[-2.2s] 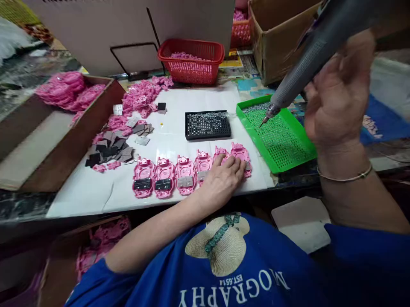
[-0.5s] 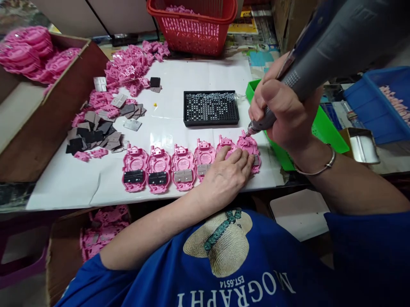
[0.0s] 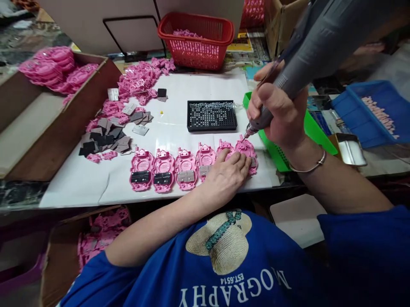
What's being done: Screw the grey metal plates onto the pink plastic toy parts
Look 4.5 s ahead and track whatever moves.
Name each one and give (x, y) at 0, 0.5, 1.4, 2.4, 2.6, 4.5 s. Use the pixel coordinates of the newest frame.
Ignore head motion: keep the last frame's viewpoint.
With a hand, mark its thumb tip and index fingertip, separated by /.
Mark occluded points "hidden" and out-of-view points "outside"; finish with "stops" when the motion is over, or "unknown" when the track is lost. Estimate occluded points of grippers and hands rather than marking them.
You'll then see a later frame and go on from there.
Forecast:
grey electric screwdriver: (304, 61) (360, 45) (360, 45) (360, 45) (360, 45) outside

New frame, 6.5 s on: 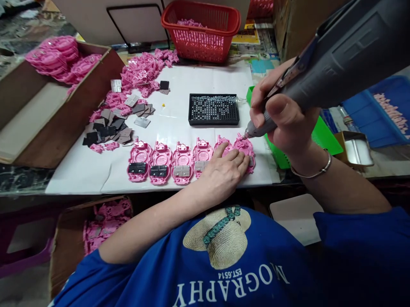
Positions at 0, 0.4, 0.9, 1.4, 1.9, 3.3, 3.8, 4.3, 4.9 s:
grey electric screwdriver: (327, 72) (335, 56) (349, 32) (374, 22) stops

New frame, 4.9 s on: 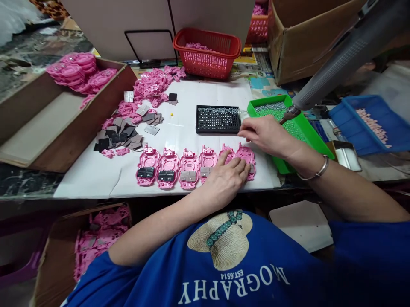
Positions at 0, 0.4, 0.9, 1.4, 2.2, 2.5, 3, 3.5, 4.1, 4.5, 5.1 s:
grey electric screwdriver: (340, 60) (340, 60) (340, 60) (340, 60) (340, 60) (340, 60) (340, 60) (371, 37) (357, 4) (344, 23) (373, 5)
right hand: (240, 132)/(241, 136) (251, 135)/(253, 138) (249, 132)/(249, 134) (249, 135)/(249, 139) (245, 150)/(246, 153) (246, 148)/(248, 153) (246, 148)/(248, 152) outside (343, 21)/(305, 36) outside outside

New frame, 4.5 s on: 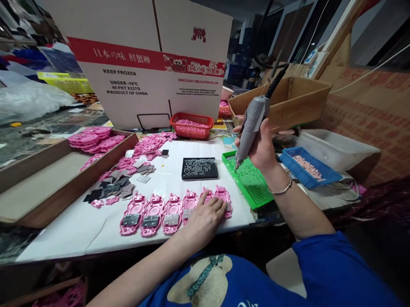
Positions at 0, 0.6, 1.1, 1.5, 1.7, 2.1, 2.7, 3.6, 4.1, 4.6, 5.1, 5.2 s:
grey electric screwdriver: (251, 126) (254, 125) (257, 140) (269, 137) (264, 146) (253, 156) (245, 162) (248, 152) (236, 162) (231, 165) (236, 146) (230, 139)
left hand: (219, 216)/(227, 206) (221, 215)/(227, 206) (224, 215)/(229, 207) (222, 198)/(223, 196) (220, 198)/(220, 204) (216, 198)/(220, 199) (215, 201)/(215, 206) (230, 216)/(229, 201) (224, 214)/(229, 201) stops
right hand: (266, 119)/(238, 116) (269, 123)/(237, 119) (267, 130)/(233, 127) (268, 133)/(235, 135) (260, 146)/(237, 140) (256, 155)/(238, 148) (247, 156)/(230, 151) (233, 155)/(232, 153) (227, 160)/(224, 161) (215, 169)/(226, 176) (223, 140)/(221, 142) (216, 135)/(215, 137)

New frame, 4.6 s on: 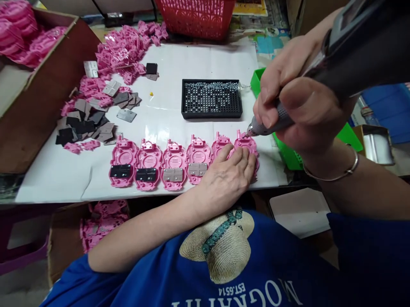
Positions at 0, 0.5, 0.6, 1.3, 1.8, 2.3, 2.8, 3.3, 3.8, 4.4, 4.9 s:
left hand: (245, 170)/(253, 154) (246, 172)/(254, 155) (246, 172)/(254, 155) (245, 172)/(254, 155) (245, 171)/(254, 155) (246, 171)/(253, 155) (248, 172)/(254, 155) (246, 170)/(255, 154) (218, 179)/(226, 162) (220, 178)/(227, 161) (222, 175)/(228, 160)

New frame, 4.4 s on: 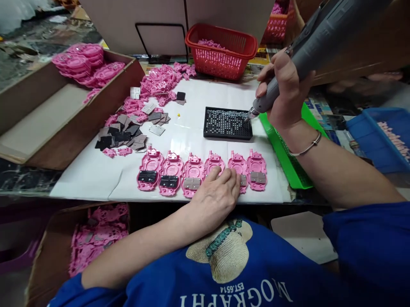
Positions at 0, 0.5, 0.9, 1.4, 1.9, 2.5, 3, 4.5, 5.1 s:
grey electric screwdriver: (304, 51) (307, 47) (305, 91) (295, 106) (313, 85) (304, 49) (307, 48) (340, 82) (325, 34)
pink toy shell with grey plate: (238, 171) (238, 171) (238, 171) (238, 171) (238, 171) (238, 171) (238, 171) (242, 173) (254, 170)
left hand: (233, 189)/(239, 175) (234, 187)/(240, 174) (235, 187)/(240, 177) (236, 187)/(240, 177) (236, 187)/(238, 180) (235, 187)/(240, 176) (235, 187)/(240, 176) (236, 186)/(240, 179) (218, 191)/(219, 174)
right hand: (275, 54)/(271, 70) (271, 52)/(268, 67) (293, 71)/(280, 94) (269, 106)/(264, 107) (279, 89)/(269, 89) (274, 51)/(270, 62) (273, 55)/(270, 71) (292, 103)/(282, 101) (291, 42)/(281, 56)

